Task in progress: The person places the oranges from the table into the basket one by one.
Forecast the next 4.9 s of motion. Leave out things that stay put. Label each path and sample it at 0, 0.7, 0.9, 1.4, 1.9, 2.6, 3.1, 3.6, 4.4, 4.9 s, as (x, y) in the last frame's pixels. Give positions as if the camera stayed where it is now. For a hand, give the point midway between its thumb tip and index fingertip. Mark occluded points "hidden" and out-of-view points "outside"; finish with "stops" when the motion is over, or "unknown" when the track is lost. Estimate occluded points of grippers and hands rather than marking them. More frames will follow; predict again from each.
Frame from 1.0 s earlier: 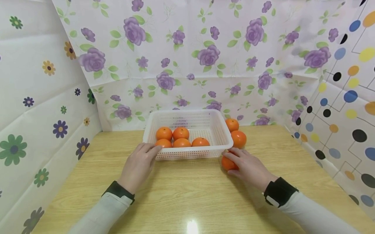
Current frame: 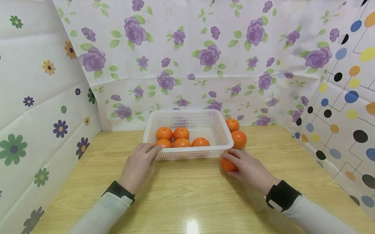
orange: (230, 163) (229, 165) (228, 166) (228, 167) (227, 164) (227, 158) (225, 153) (224, 149) (223, 142) (222, 139)
right hand: (222, 164) (221, 165) (220, 166) (220, 167) (220, 166) (219, 160) (218, 155) (217, 151) (216, 144) (215, 142)

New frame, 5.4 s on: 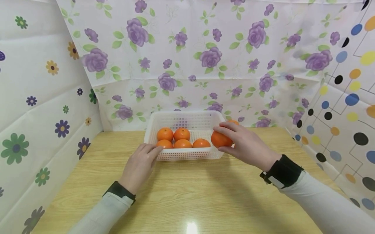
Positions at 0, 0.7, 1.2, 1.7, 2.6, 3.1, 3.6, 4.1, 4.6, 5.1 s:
orange: (221, 138) (218, 133) (214, 129) (211, 127) (202, 123) (201, 123) (200, 125) (199, 127) (199, 128) (200, 130)
right hand: (214, 140) (211, 134) (206, 131) (204, 127) (195, 124) (194, 124) (194, 125) (194, 126) stops

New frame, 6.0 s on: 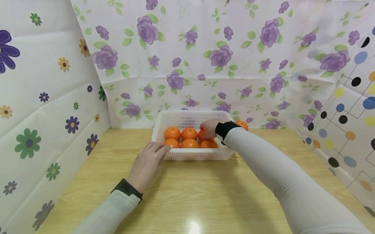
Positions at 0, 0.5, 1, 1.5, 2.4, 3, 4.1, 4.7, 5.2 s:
right hand: (199, 132) (200, 132) (202, 131) (205, 126) (207, 123) (212, 123) (231, 124) (240, 128) (242, 134)

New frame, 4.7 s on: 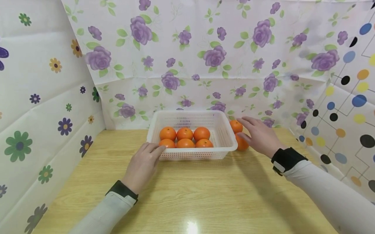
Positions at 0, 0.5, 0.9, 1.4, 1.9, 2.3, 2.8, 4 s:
right hand: (235, 127) (236, 133) (236, 136) (235, 138) (233, 138) stops

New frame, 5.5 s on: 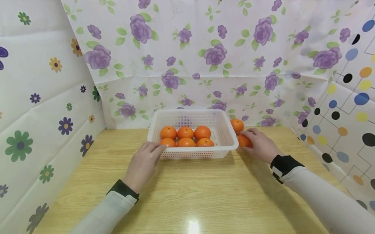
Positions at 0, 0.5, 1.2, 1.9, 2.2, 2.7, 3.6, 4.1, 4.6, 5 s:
orange: (244, 141) (247, 141) (249, 141) (249, 141) (248, 139) (246, 135) (236, 131) (228, 131) (223, 132) (221, 133)
right hand: (238, 141) (240, 141) (242, 141) (242, 140) (241, 139) (239, 136) (230, 132) (222, 132) (217, 133) (214, 134)

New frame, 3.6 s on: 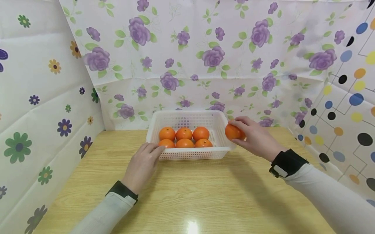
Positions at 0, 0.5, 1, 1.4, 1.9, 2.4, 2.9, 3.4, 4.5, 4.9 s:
orange: (234, 132) (226, 132) (221, 133) (220, 133) (218, 135) (216, 137) stops
right hand: (228, 133) (220, 133) (215, 134) (213, 134) (211, 136) (210, 137) stops

